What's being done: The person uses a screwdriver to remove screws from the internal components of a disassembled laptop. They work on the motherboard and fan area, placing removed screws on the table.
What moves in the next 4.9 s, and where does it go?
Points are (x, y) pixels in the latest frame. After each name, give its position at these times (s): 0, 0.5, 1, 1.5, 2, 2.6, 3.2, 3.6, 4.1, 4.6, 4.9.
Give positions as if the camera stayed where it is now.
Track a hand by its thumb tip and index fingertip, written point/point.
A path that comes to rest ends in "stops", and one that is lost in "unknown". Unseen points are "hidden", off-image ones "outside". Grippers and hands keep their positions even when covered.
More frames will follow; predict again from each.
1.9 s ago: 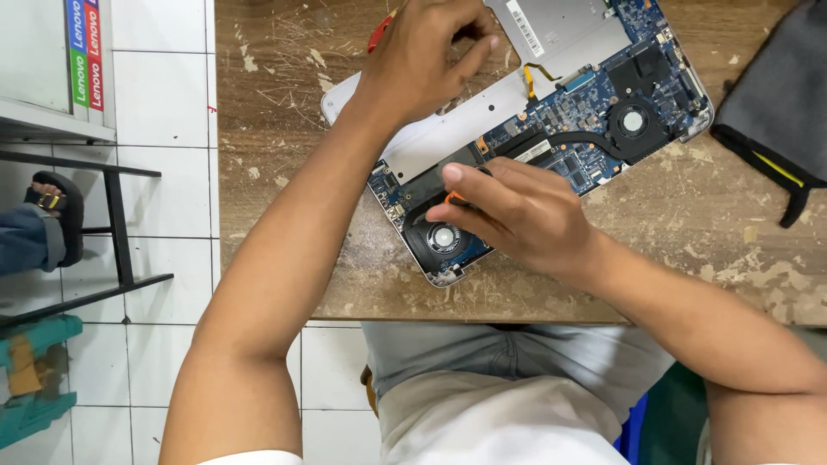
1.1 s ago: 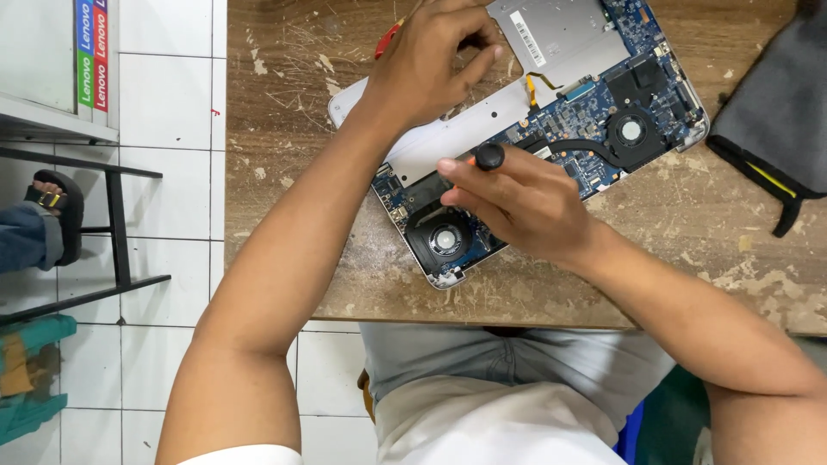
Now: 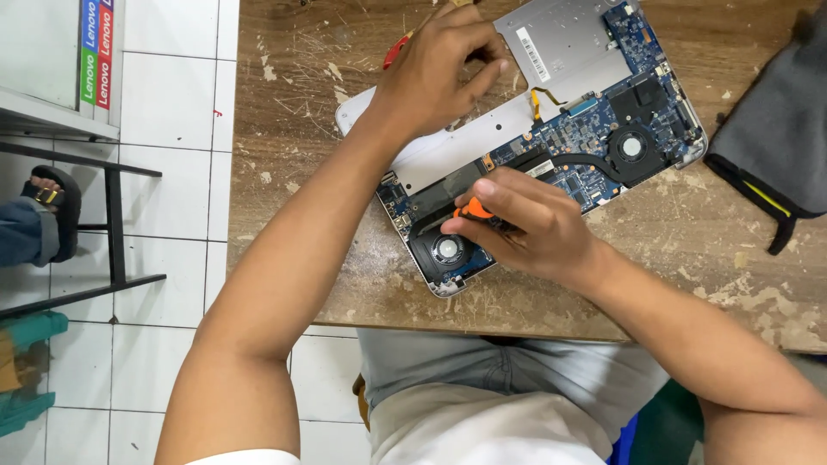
orange and black screwdriver: (474, 208) (468, 213) (456, 219) (467, 204) (470, 218) (460, 217) (477, 206) (469, 197) (471, 217) (460, 224) (466, 184)
opened silver laptop with blue motherboard: (525, 138) (525, 138) (525, 138) (525, 138) (525, 138) (525, 138) (525, 138) (525, 138) (525, 138) (525, 138) (532, 109)
left hand: (501, 65)/(497, 68) (502, 66)/(496, 68) (498, 62)/(495, 64) (507, 54)/(501, 61) (508, 56)/(504, 62) (507, 58)/(503, 64) (507, 55)/(504, 64) (503, 64)/(520, 74) (513, 185)/(537, 183) (496, 158)/(517, 155) (497, 148)/(512, 145)
right hand: (447, 228)/(481, 188) (451, 232)/(461, 190) (468, 227)/(436, 234) (455, 220)/(468, 173) (450, 231)/(474, 208) (469, 226)/(450, 201) (452, 232)/(470, 179) (472, 211)/(461, 186) (456, 234)/(462, 204) (455, 224)/(443, 208) (454, 194)/(443, 177)

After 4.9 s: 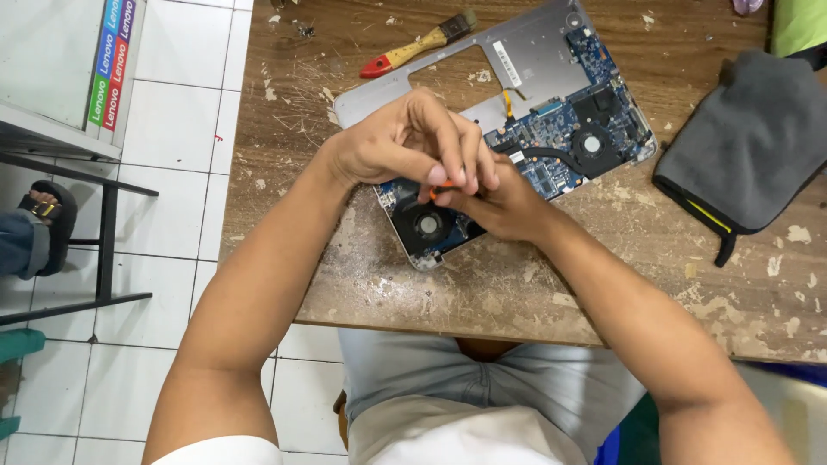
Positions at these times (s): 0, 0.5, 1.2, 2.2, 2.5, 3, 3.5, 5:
orange and black screwdriver: (438, 190) (487, 163) (471, 152) (461, 144) (459, 151) (463, 139) (468, 146) (463, 153)
opened silver laptop with blue motherboard: (498, 132) (513, 112) stops
left hand: (459, 155)/(471, 152) (482, 155)/(498, 127) (484, 162)/(492, 138) (471, 153)/(475, 127) (483, 168)/(469, 132) (477, 153)/(484, 118) (474, 148)/(479, 132) (491, 165)/(476, 130)
right hand: (430, 203)/(421, 187) (447, 175)/(458, 159) (456, 174)/(442, 161) (467, 159)/(444, 159) (462, 162)/(445, 167) (461, 159)/(445, 156) (450, 184)/(442, 144) (457, 170)/(458, 149)

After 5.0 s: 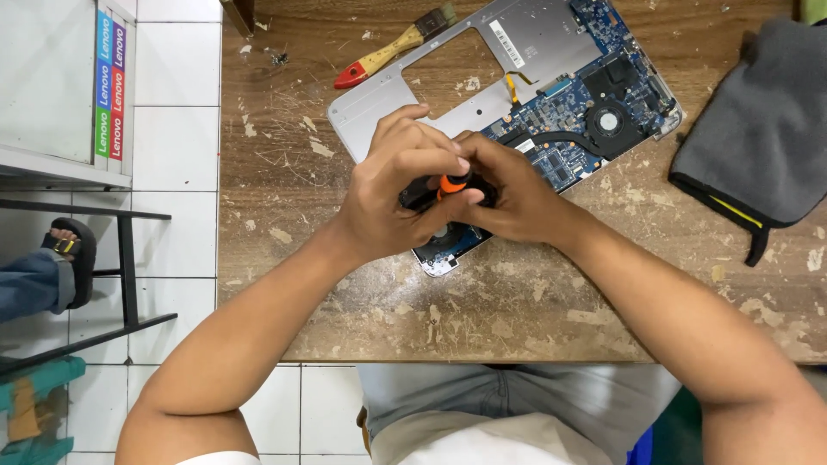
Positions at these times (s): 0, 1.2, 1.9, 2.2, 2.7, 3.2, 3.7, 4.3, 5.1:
left hand: (480, 197)/(457, 166) (483, 214)/(464, 156) (477, 209)/(445, 163) (473, 193)/(443, 170) (467, 200)/(444, 161) (460, 182)/(464, 160) (480, 201)/(447, 170) (464, 177)/(460, 151) (480, 195)/(449, 165)
right hand: (446, 200)/(446, 176) (447, 194)/(433, 178) (449, 201)/(443, 192) (442, 198)/(442, 189) (456, 191)/(433, 182) (448, 201)/(423, 180) (445, 199)/(454, 190) (458, 190)/(425, 173) (444, 198)/(438, 183)

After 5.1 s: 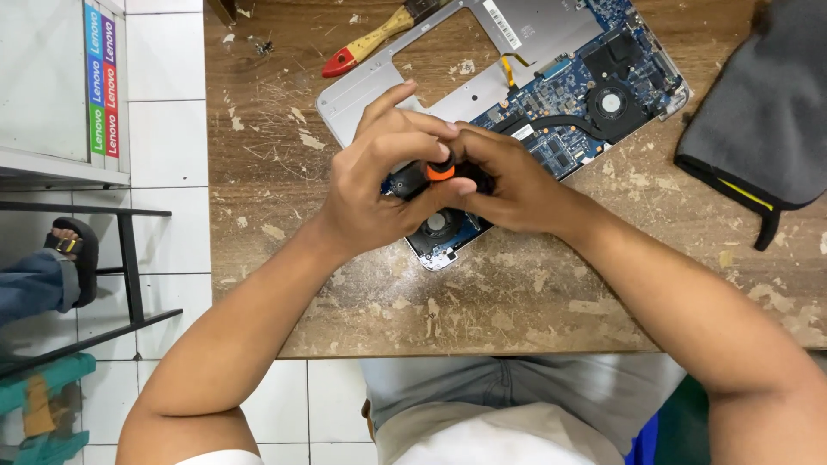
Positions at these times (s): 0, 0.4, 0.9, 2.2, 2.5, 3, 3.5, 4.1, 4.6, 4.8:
orange and black screwdriver: (439, 172) (441, 167) (447, 157) (428, 158) (431, 161) (440, 154) (433, 159) (436, 161) (421, 157) (441, 155)
left hand: (473, 186)/(439, 155) (474, 191)/(440, 146) (448, 163)/(450, 139) (458, 186)/(427, 134) (458, 173)/(428, 139) (441, 159)/(440, 135) (463, 175)/(431, 137) (457, 166)/(436, 143) (467, 183)/(415, 135) (454, 161)/(441, 137)
right hand: (437, 189)/(431, 174) (442, 187)/(439, 180) (449, 184)/(430, 125) (444, 186)/(437, 102) (436, 190)/(431, 108) (433, 201)/(427, 125) (438, 184)/(424, 125) (434, 203)/(433, 132) (445, 182)/(429, 135) (434, 193)/(429, 139)

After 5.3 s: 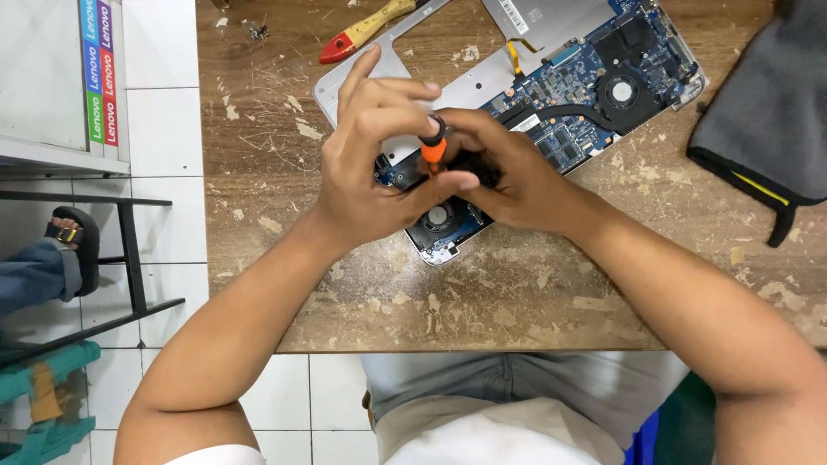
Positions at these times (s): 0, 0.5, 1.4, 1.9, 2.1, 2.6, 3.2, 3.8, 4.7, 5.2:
orange and black screwdriver: (433, 151) (442, 146) (442, 148) (443, 164) (440, 149) (493, 86) (522, 76) (522, 80) stops
left hand: (475, 179)/(428, 127) (445, 156)/(443, 126) (465, 173)/(443, 124) (468, 171)/(440, 149) (449, 155)/(440, 130) (433, 143)/(433, 96) (467, 147)/(454, 141) (464, 149)/(458, 147) (280, 51)/(277, 65) unknown
right hand: (444, 180)/(431, 122) (438, 193)/(429, 129) (448, 176)/(447, 102) (444, 178)/(438, 121) (436, 201)/(423, 135) (473, 128)/(471, 113) (511, 86)/(521, 65) (509, 87)/(526, 64) stops

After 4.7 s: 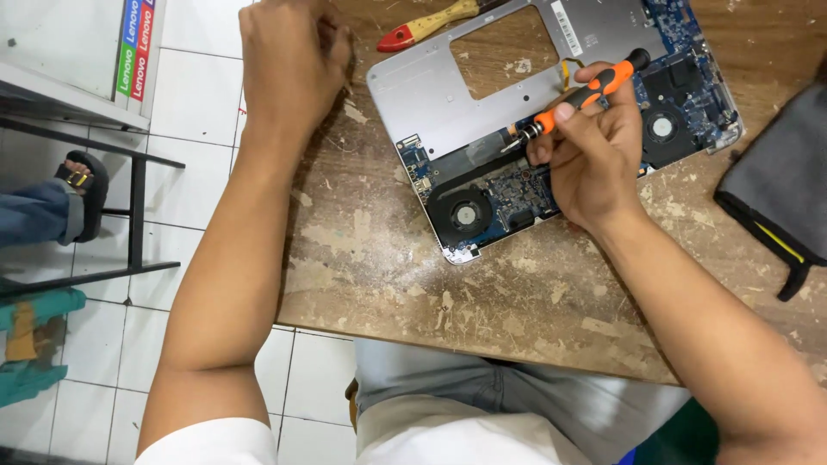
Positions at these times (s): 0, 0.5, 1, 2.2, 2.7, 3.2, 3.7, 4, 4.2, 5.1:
orange and black screwdriver: (575, 101) (574, 104) (572, 106) (758, 49) (757, 100) (685, 163) (661, 172) (653, 177) (648, 178) (642, 173)
opened silver laptop with blue motherboard: (553, 110) (553, 110) (553, 110) (554, 124) (536, 133) (519, 124) stops
right hand: (557, 108)/(578, 83) (557, 109)/(579, 80) (554, 113)/(578, 83) (788, 35)/(801, 86) (731, 103)/(769, 73) (652, 175)/(677, 143) (628, 187)/(652, 152) (612, 192)/(645, 164) (600, 193)/(635, 171) (615, 191)/(621, 172)

